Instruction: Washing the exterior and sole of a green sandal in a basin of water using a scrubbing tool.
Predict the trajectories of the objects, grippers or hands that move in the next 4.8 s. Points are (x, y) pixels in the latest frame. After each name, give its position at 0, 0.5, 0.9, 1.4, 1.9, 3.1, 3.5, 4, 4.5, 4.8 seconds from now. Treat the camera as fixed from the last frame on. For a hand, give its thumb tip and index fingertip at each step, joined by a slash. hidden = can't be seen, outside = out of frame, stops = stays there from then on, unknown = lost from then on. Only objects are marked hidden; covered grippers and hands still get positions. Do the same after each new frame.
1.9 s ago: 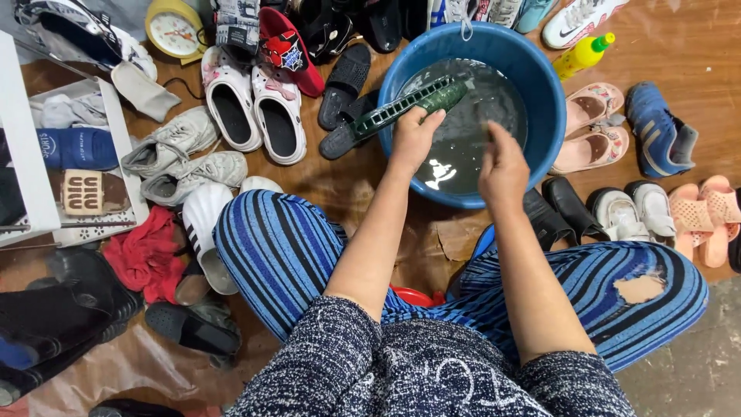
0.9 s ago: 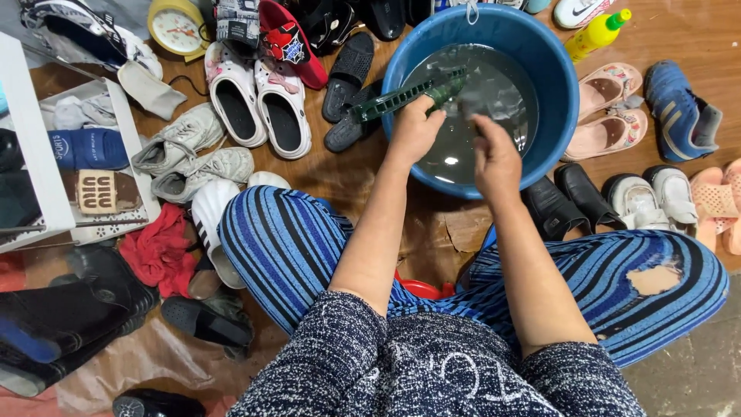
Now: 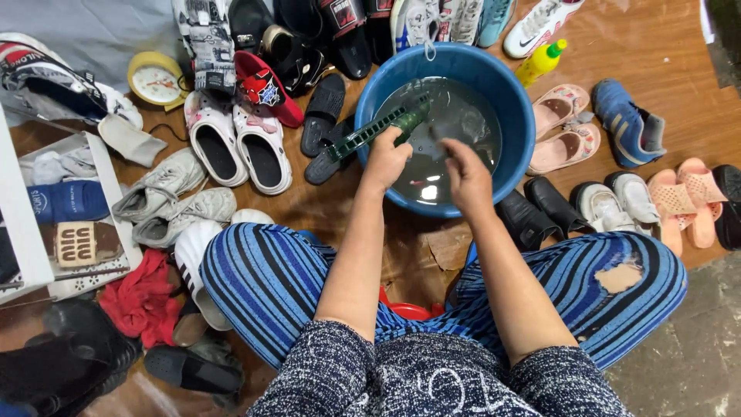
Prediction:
dark scrubbing toothbrush: (438, 140) (444, 128) (462, 131) (459, 113) (444, 113) (436, 120) (464, 145) (457, 152) (441, 140) (422, 137)
left hand: (411, 153)/(412, 146) (417, 145)/(413, 143) (418, 138)/(411, 148) (406, 125)/(400, 135) (391, 119)/(387, 130) (405, 134)/(395, 136) (408, 105)/(399, 121) (410, 90)/(408, 106) (360, 88)/(385, 124) (354, 93)/(387, 123)
right hand: (448, 162)/(443, 144) (456, 159)/(455, 139) (464, 156)/(464, 134) (466, 153)/(465, 135) (460, 153)/(457, 135) (450, 163)/(447, 143) (463, 163)/(466, 150) (462, 162)/(464, 155) (446, 158)/(444, 148) (440, 160)/(438, 151)

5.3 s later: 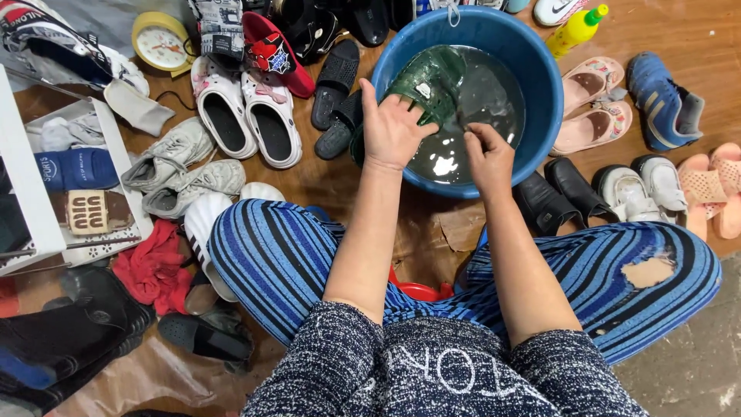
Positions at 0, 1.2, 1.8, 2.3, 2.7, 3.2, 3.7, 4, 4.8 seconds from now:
green sandal: (415, 97) (423, 91) (435, 89) (422, 99) (402, 93) (397, 101) (399, 106) (404, 107) (398, 102)
dark scrubbing toothbrush: (456, 110) (463, 100) (476, 91) (497, 80) (481, 90) (470, 101) (455, 121) (474, 104) (476, 108)
left hand: (356, 71)/(403, 84) (345, 95)/(393, 97) (361, 83)/(405, 95) (431, 94)/(425, 95) (438, 112)/(429, 124) (436, 118)/(426, 131) (433, 129)/(428, 134) (442, 127)/(430, 142) (429, 135)/(415, 135)
right hand: (468, 137)/(464, 131) (467, 135)/(461, 131) (478, 128)/(474, 123) (508, 116)/(505, 112) (492, 125)/(489, 121) (481, 132)/(481, 127) (462, 137)/(462, 130) (487, 129)/(488, 124) (493, 132)/(495, 126)

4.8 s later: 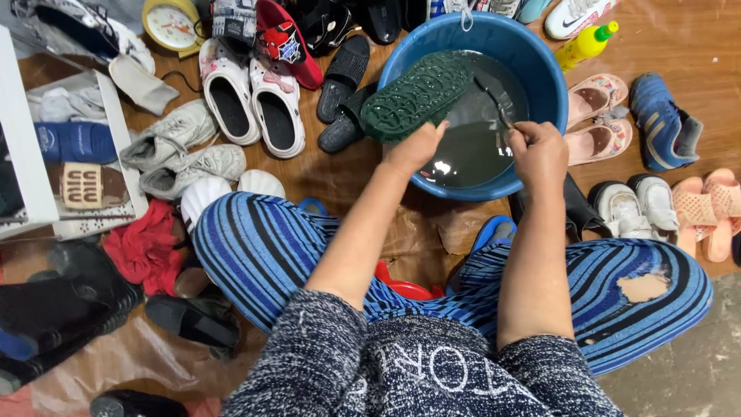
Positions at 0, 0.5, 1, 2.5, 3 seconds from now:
green sandal: (417, 95) (397, 92) (423, 80) (431, 71) (432, 69)
dark scrubbing toothbrush: (497, 108) (466, 148) (469, 122) (471, 110) (473, 108)
left hand: (445, 131)/(430, 130) (386, 101)/(378, 97) (407, 103)/(406, 98) (416, 97)/(423, 95) (423, 93)/(432, 91)
right hand: (511, 134)/(514, 128) (486, 155)/(485, 160) (484, 142)/(482, 130) (500, 142)/(498, 126) (490, 133)/(490, 118)

